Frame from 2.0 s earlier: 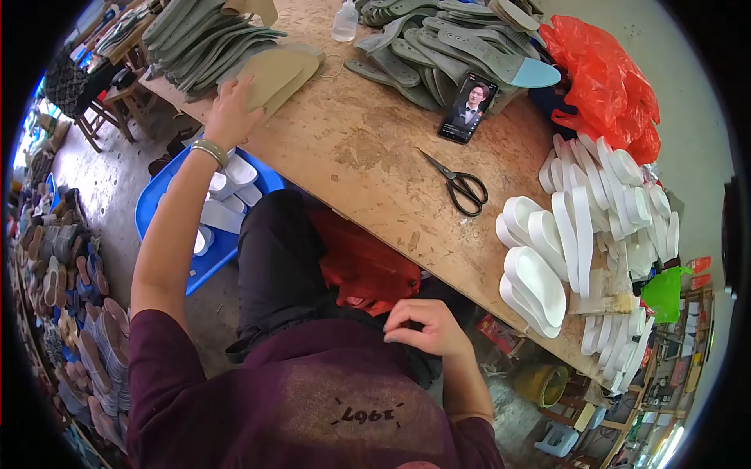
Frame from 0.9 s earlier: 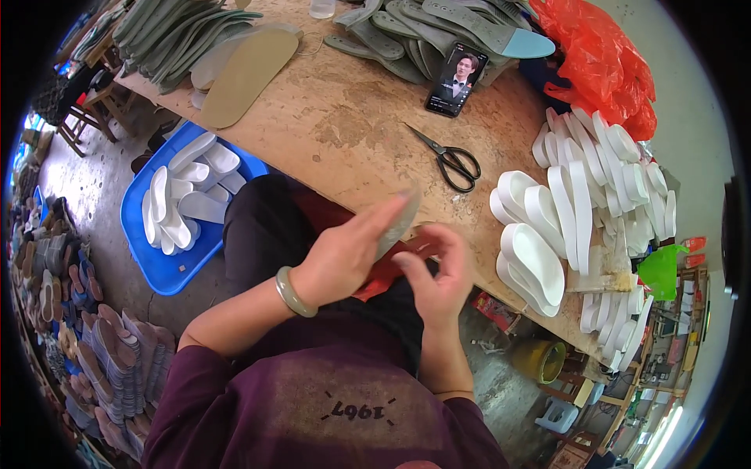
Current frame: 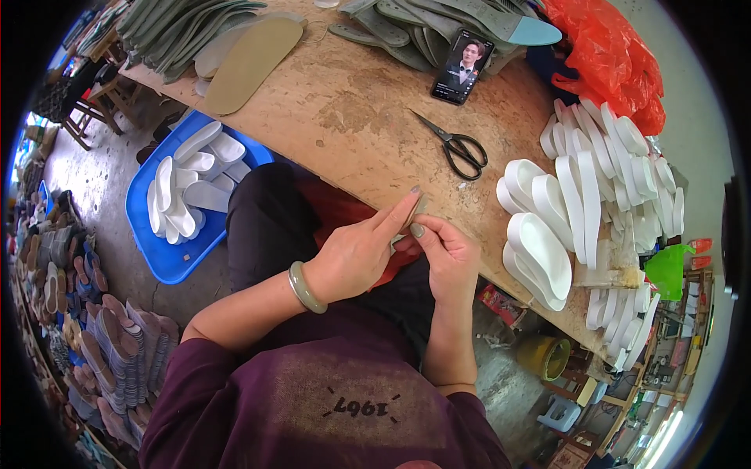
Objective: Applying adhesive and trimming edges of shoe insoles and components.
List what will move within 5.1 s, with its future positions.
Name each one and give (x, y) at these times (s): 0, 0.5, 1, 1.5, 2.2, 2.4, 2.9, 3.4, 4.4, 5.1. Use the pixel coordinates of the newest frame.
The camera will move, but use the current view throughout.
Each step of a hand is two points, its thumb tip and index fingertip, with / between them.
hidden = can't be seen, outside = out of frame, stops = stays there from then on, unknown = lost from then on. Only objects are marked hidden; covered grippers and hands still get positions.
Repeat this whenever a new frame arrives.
tan insole sheet: (408, 218) (405, 223) (406, 227) (387, 236) (332, 135) (338, 164) (392, 207) (414, 187) (427, 212) (411, 229)
clear plastic film: hidden hidden hidden (399, 238) (435, 276) (466, 325) hidden hidden hidden hidden
left hand: (382, 244)/(410, 192) (379, 243)/(408, 192) (387, 246)/(413, 200) (385, 213)/(399, 219) (264, 93)/(266, 75) (301, 95)/(311, 79) (370, 167)/(373, 135) (388, 222)/(398, 199) (398, 238)/(409, 225) (397, 239)/(396, 233)
right hand: (416, 228)/(407, 219) (412, 226)/(403, 221) (418, 228)/(409, 228) (401, 240)/(398, 234) (453, 316)/(443, 325) (474, 348)/(476, 356) (431, 222)/(419, 216) (409, 206)/(407, 204) (425, 228)/(417, 230) (406, 244)/(404, 240)

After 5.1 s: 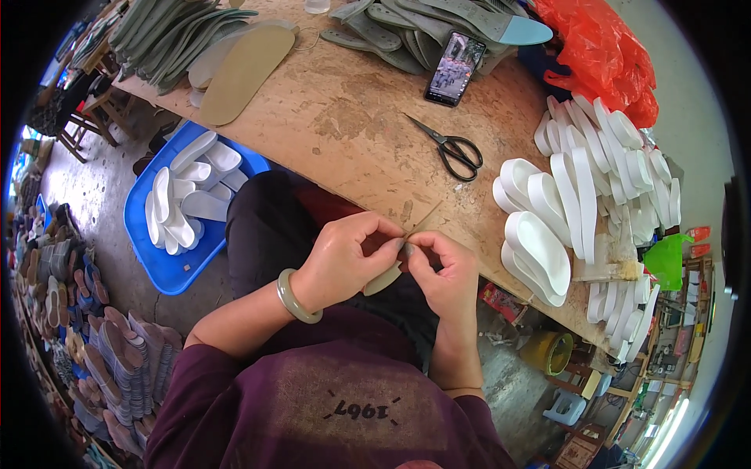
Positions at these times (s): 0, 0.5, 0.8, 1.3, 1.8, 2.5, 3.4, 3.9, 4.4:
tan insole sheet: (411, 232) (409, 232) (415, 232) (416, 234) (421, 237) (539, 293) (428, 224) (431, 232) (430, 234)
tan insole sheet: hidden hidden hidden hidden hidden (208, 52) (317, 103) stops
left hand: (398, 243)/(396, 237) (396, 239)/(401, 239) (397, 245)/(394, 239) (391, 250)/(392, 243) (403, 258)/(402, 255) (141, 24)/(153, 16) (404, 249)/(412, 232) (405, 250)/(412, 238) (405, 254)/(413, 239)
right hand: (407, 248)/(405, 243) (414, 242)/(406, 238) (407, 247)/(403, 244) (409, 252)/(402, 248) (416, 259)/(415, 261) (568, 316)/(566, 271) (417, 242)/(414, 241) stops

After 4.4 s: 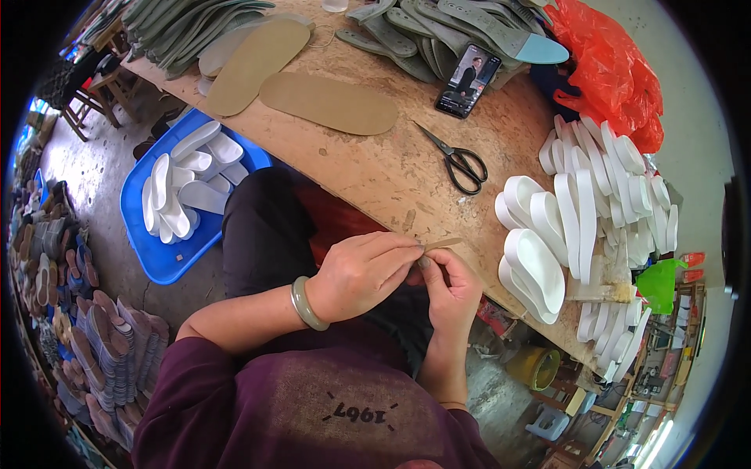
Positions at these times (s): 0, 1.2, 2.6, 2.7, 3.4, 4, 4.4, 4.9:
left hand: (406, 264)/(416, 250) (405, 259)/(404, 254) (401, 269)/(404, 258) (401, 269)/(402, 260) (400, 261)/(405, 252) stops

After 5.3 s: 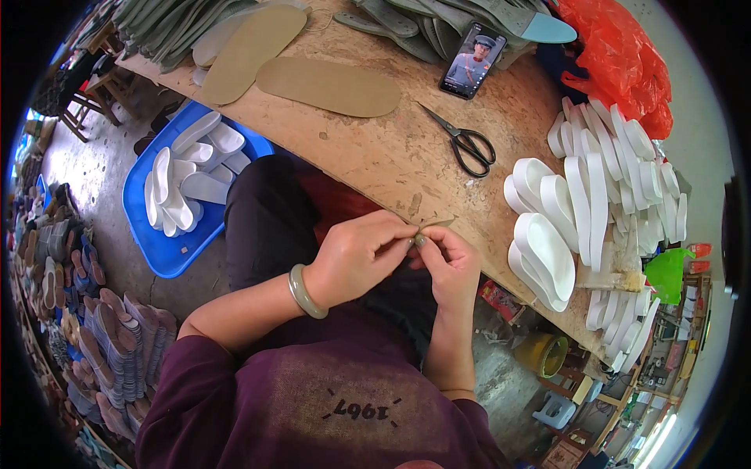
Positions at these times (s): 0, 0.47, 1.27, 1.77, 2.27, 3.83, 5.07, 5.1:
tan insole sheet: (428, 225) (418, 237) (420, 228) (420, 234) (422, 236) (411, 244) (418, 238) (418, 238)
left hand: (404, 242)/(411, 230) (396, 247)/(396, 241) (397, 232)/(400, 227) (394, 242)/(399, 237) (390, 248)/(397, 242) (393, 242)/(398, 237) stops
right hand: (421, 238)/(414, 232) (408, 253)/(408, 248) (413, 240)/(406, 235) (413, 244)/(403, 242) stops

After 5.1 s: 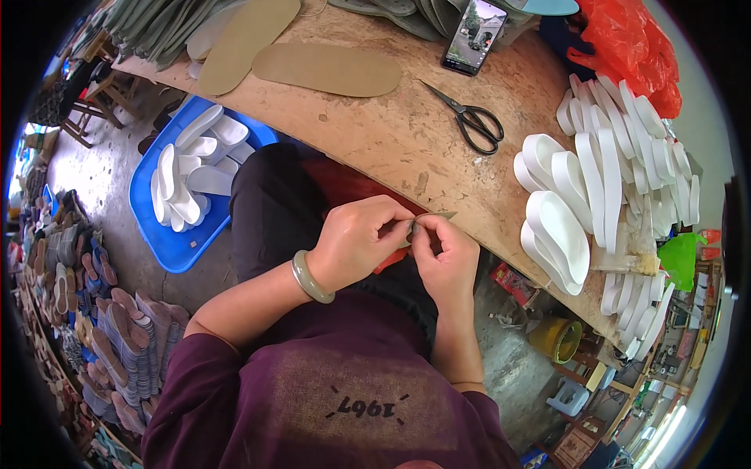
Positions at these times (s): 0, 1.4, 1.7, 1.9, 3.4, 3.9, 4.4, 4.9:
tan insole sheet: (425, 218) (425, 217) (426, 215) (421, 219) (410, 196) (451, 219) (423, 211) (410, 192)
tan insole sheet: hidden hidden hidden hidden hidden (414, 222) (396, 217) (353, 165)
left hand: (401, 224)/(405, 218) (400, 224)/(403, 219) (402, 224)/(405, 219) (407, 217)/(409, 219) (414, 229)/(409, 232) (389, 213)/(388, 215) (384, 203)/(412, 187) (314, 132)/(360, 133)
right hand: (416, 228)/(415, 222) (417, 228)/(414, 222) (420, 226)/(416, 222) (422, 228)/(417, 222) (419, 239)/(426, 207) (459, 230)/(463, 203) (420, 237)/(425, 205) (421, 186)/(423, 203)

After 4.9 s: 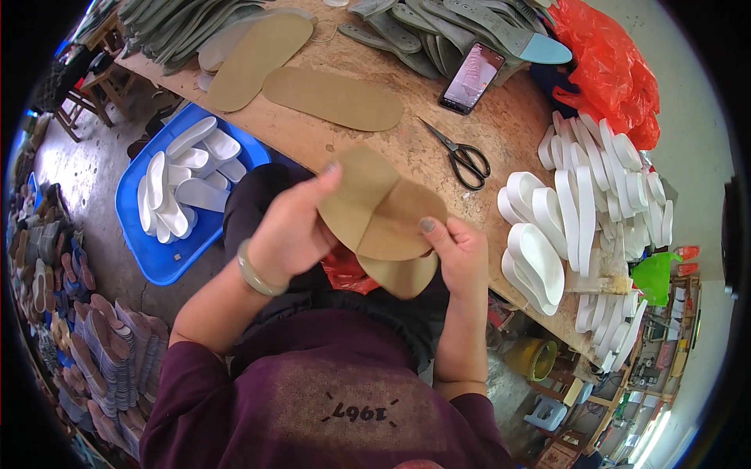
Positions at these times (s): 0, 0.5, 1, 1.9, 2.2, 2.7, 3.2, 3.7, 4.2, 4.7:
tan insole sheet: (405, 223) (389, 181) (404, 213) (418, 221) (403, 213) (403, 213) (403, 213) (403, 213) (371, 216) (376, 227)
tan insole sheet: (358, 197) (253, 130) (183, 86) (345, 110) stops
white dimpled shoe sole: (586, 220) (586, 220) (586, 220) (585, 210) (590, 212) (523, 238) (397, 274) (405, 250) (432, 224) (427, 222)
left hand: (329, 165)/(369, 168) (176, 105)/(208, 91) (130, 59)/(161, 41) (399, 242)/(419, 205) (376, 237)/(395, 209) (411, 270)/(414, 169) (327, 262)/(342, 254) (322, 224)/(347, 220) (318, 198)/(336, 185) (324, 200)/(337, 188)
right hand: (421, 220)/(420, 235) (453, 199)/(441, 201) (469, 220)/(462, 228) (580, 241)/(603, 223) (579, 244)/(593, 234) (545, 299)/(561, 256) (431, 307)/(439, 260) (477, 283)/(488, 253) (491, 252)/(496, 230) (486, 251)/(492, 228)

